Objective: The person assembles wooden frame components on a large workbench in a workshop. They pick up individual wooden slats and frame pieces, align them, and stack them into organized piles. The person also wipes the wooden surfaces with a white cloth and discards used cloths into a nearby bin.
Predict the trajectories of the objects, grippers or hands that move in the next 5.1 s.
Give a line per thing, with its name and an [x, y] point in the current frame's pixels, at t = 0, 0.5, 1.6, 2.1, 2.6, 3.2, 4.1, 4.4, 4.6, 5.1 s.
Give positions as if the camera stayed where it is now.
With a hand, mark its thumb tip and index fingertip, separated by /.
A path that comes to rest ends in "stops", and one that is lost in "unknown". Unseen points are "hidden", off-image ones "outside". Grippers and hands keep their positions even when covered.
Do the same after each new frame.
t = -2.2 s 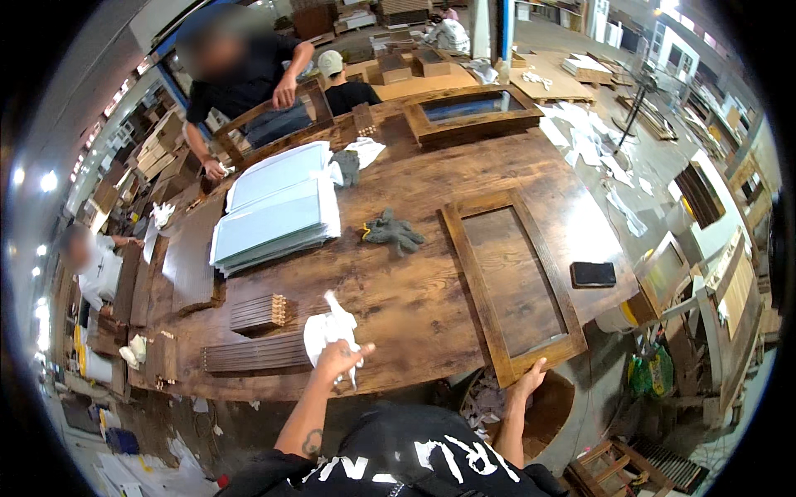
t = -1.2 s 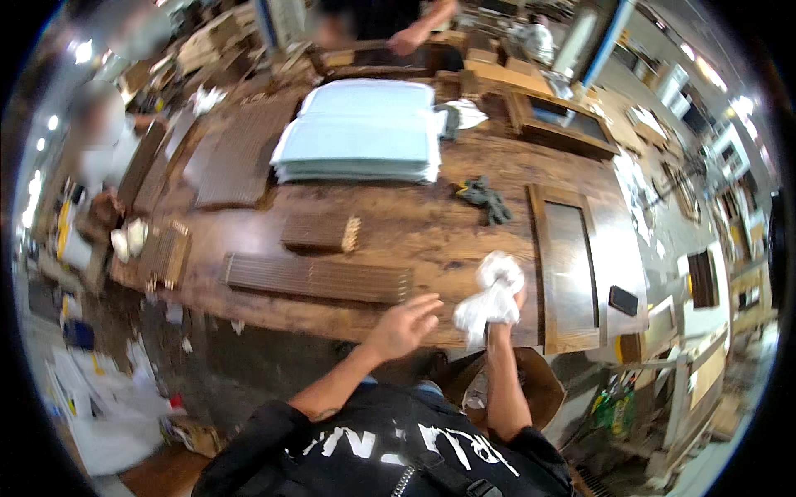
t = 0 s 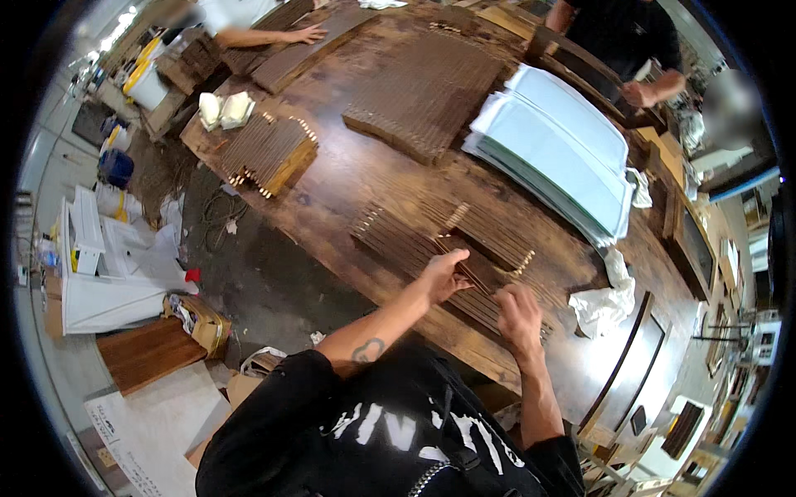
short wooden rail with dowels: [483, 276] [439, 211] [372, 235] [345, 233] [367, 230] [347, 233] [350, 236] [355, 232] [363, 229] [359, 238]
long grooved wooden stile: hidden [427, 283] [425, 296] [386, 281] [401, 284] [426, 301] [426, 301] [426, 301] [426, 301] [426, 294]
left hand: [463, 247]/[469, 257] [383, 242]/[361, 234] [394, 258]/[363, 239] [382, 264]/[339, 244] [391, 275]/[351, 248] [349, 274]/[323, 263] [370, 250]/[337, 225] [403, 229]/[346, 206] [409, 230]/[362, 205] [381, 255]/[347, 218]
right hand: [498, 300]/[502, 291] [460, 225]/[472, 212] [355, 226]/[355, 210] [347, 216]/[359, 208] [346, 213]/[358, 206] [345, 212]/[358, 206] [345, 216]/[356, 209] [351, 218]/[359, 211] [351, 213]/[362, 210] [401, 272]/[410, 236]

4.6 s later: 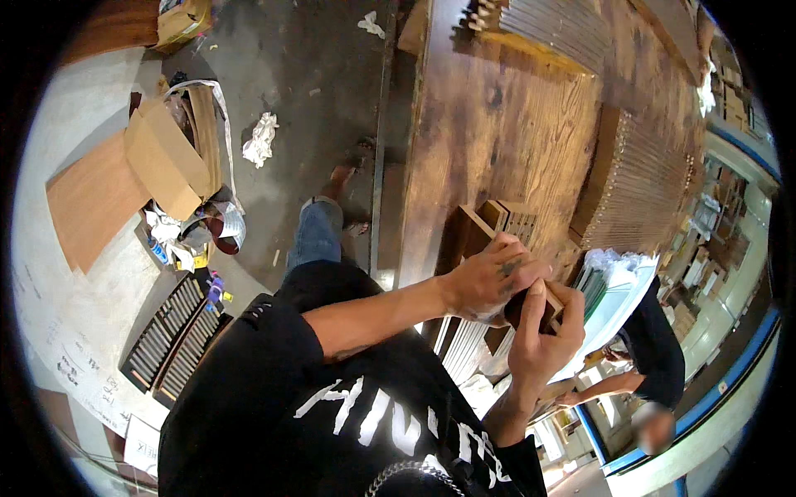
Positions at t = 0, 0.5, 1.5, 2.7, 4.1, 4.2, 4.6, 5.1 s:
short wooden rail with dowels: [510, 271] [501, 286] [483, 293] [487, 310] [491, 296] [490, 296] [496, 286] [493, 272]
clear glass pane: hidden hidden hidden [515, 437] [458, 394] [454, 390] [432, 340] [456, 451]
left hand: [519, 312]/[546, 272] [489, 318]/[522, 253] [520, 302]/[514, 271] [508, 320]/[498, 292] [501, 330]/[526, 257] [502, 329]/[523, 256] [507, 316]/[524, 253] [504, 283]/[506, 259]
right hand: [540, 283]/[544, 287] [474, 339]/[513, 314] [522, 345]/[539, 348] [471, 433]/[474, 428] [429, 418]/[446, 411] [428, 419]/[445, 413] [413, 381]/[422, 379] [447, 450]/[457, 446]

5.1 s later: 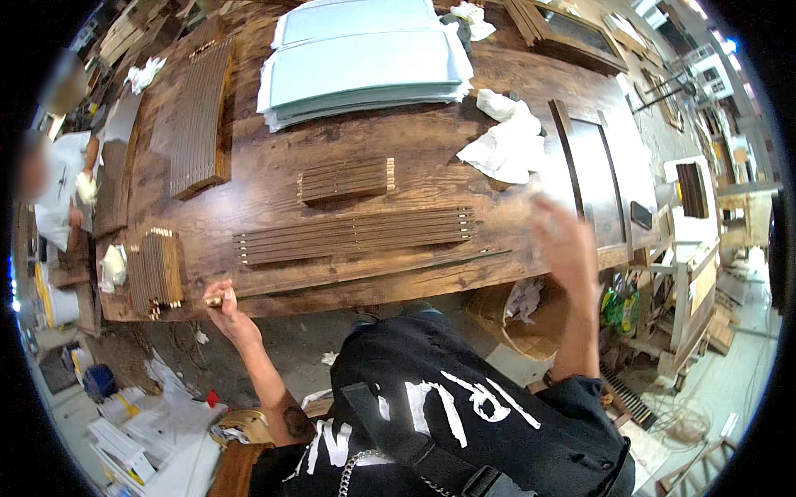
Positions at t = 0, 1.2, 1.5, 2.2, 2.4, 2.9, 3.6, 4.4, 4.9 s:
short wooden rail with dowels: [224, 299] [203, 302] [201, 298] [211, 281] [213, 275] [216, 275] [209, 279] [208, 301] [200, 307]
long grooved wooden stile: [361, 281] [361, 281] [361, 281] [361, 281] [361, 281] [361, 281] [361, 281] [360, 278] [373, 291]
clear glass pane: [367, 276] [367, 276] [367, 276] [367, 276] [367, 276] [367, 276] [367, 276] [382, 266] [365, 317]
short wooden rail with dowels: [347, 195] [351, 192] [348, 193] [492, 198] [526, 223] [526, 227] [504, 237] [482, 248] [473, 274]
left hand: [228, 289]/[221, 289] [189, 297]/[180, 298] [188, 290]/[181, 291] [191, 267]/[186, 270] [186, 257]/[184, 261] [187, 258]/[183, 258] [192, 264]/[188, 267] [177, 310]/[179, 297] [178, 314]/[175, 298]
right hand: [534, 222]/[535, 200] [394, 190]/[397, 179] [389, 193]/[387, 184] [501, 189]/[503, 182] [549, 212]/[550, 204] [536, 214]/[535, 207] [505, 232]/[508, 225] [510, 265]/[481, 257] [513, 265]/[490, 264]

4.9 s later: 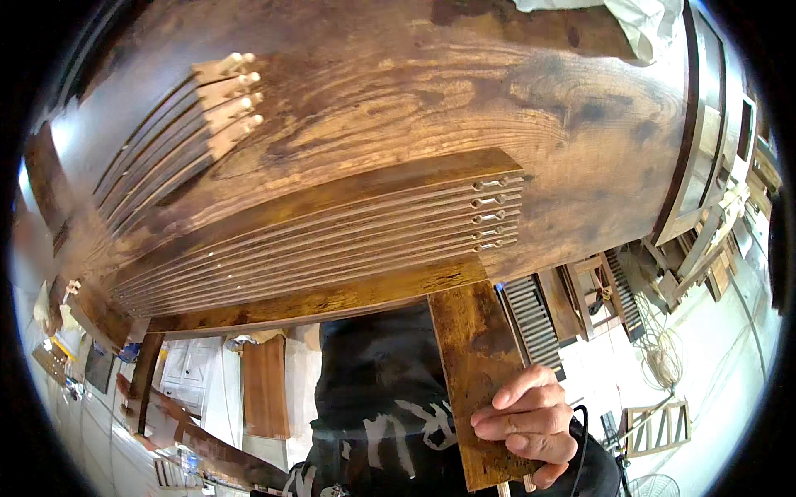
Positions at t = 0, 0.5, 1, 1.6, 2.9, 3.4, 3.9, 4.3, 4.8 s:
short wooden rail with dowels: [144, 379] [140, 364] [129, 361] [140, 373] [159, 402] [148, 375] [151, 393] [147, 412] [143, 415]
long grooved wooden stile: [311, 302] [273, 360] [252, 422] [249, 385] [268, 261] stops
clear glass pane: [305, 385] [280, 383] [254, 391] [259, 382] [248, 247] stops
short wooden rail with dowels: [483, 379] [487, 373] [489, 296] [508, 306] [510, 286] [510, 286] [510, 286] [510, 286] [482, 315]
long grooved wooden stile: hidden hidden hidden hidden [98, 353] [169, 450] [179, 430] [203, 447] [261, 463]
left hand: [139, 419]/[124, 391] [130, 392]/[119, 372] [122, 370]/[113, 358] [134, 378]/[126, 371] [119, 420]/[110, 382] [111, 411]/[99, 348] [110, 400]/[104, 378] [110, 418]/[101, 403] outside/[310, 483]
right hand: [548, 472]/[514, 445] [556, 461]/[518, 411] [481, 420]/[559, 364] [499, 394]/[527, 367] outside outside [438, 475]/[433, 487] [556, 385]/[642, 376] [444, 372]/[575, 329]

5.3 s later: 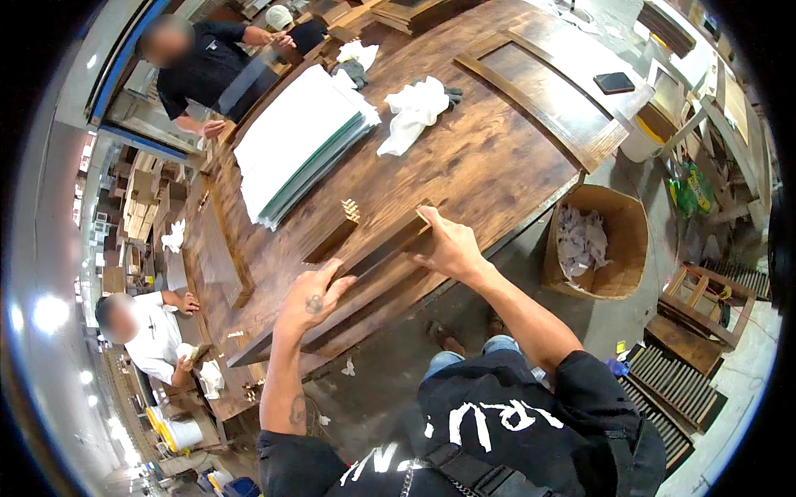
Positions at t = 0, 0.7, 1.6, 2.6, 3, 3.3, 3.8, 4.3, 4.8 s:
short wooden rail with dowels: [251, 357] [251, 357] [251, 357] [251, 357] [269, 336] [291, 220] outside [495, 31] [482, 40]
long grooved wooden stile: [367, 304] [367, 304] [367, 304] [367, 304] [378, 303] [429, 270] [561, 54] [574, 71] [567, 70]
clear glass pane: [361, 296] [361, 296] [361, 296] [361, 296] [360, 280] [426, 216] [540, 81] [550, 90] [545, 90]
short wooden rail with dowels: [423, 241] [419, 240] [419, 240] [419, 240] [438, 231] [566, 191] [610, 159] [615, 152] [610, 149]
long grooved wooden stile: [336, 280] [314, 294] [297, 303] [309, 287] [338, 259] [433, 155] [503, 105] [525, 115] [521, 117]
left hand: [353, 280]/[341, 268] [359, 275]/[351, 256] [241, 323]/[219, 312] [217, 336]/[208, 325] [257, 342]/[263, 331] [273, 218]/[275, 221] [426, 40]/[432, 52] [356, 244]/[363, 248] [355, 253]/[361, 255]
right hand: [412, 255]/[421, 210] [343, 197]/[360, 161] [328, 299]/[307, 285] [374, 180]/[387, 148] [436, 234]/[442, 216] [567, 199]/[547, 189] [624, 147]/[607, 133] [628, 138]/[616, 132] [598, 148]/[625, 161]

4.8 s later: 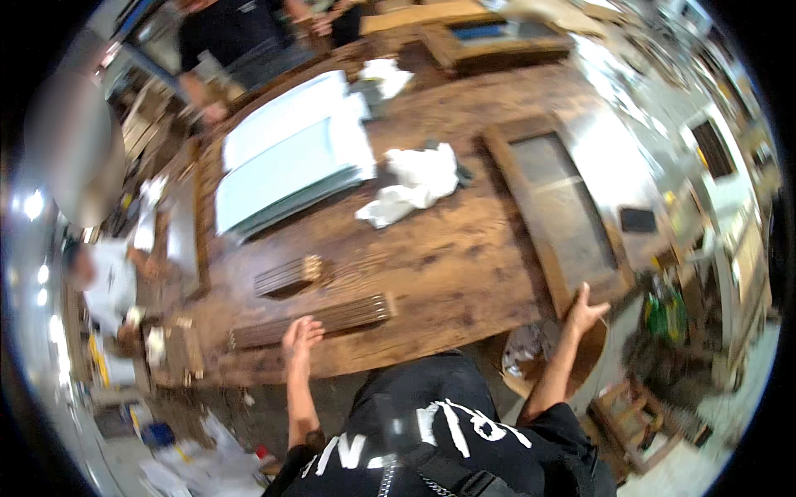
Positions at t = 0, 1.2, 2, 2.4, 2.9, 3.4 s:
short wooden rail with dowels: [522, 128] [475, 143] stops
long grooved wooden stile: [597, 199] [547, 208] stops
clear glass pane: [562, 209] [507, 223] stops
short wooden rail with dowels: [597, 293] [437, 387] hidden hidden hidden hidden
long grooved wooden stile: [525, 221] [382, 299] stops
short wooden rail with dowels: hidden [232, 321] [197, 363] [196, 370] [208, 384] [212, 378]
long grooved wooden stile: hidden [263, 346] [307, 329] [312, 330] [310, 341] [310, 341]
left hand: [303, 319]/[310, 317] [233, 313]/[232, 308] [260, 339]/[241, 340] [253, 345]/[237, 342] [233, 333]/[207, 349] [236, 336]/[217, 346]
right hand: [586, 284]/[608, 302] [288, 281]/[296, 276] [214, 333]/[215, 320] [209, 341]/[205, 329] [216, 353]/[217, 340] [218, 357]/[217, 347]

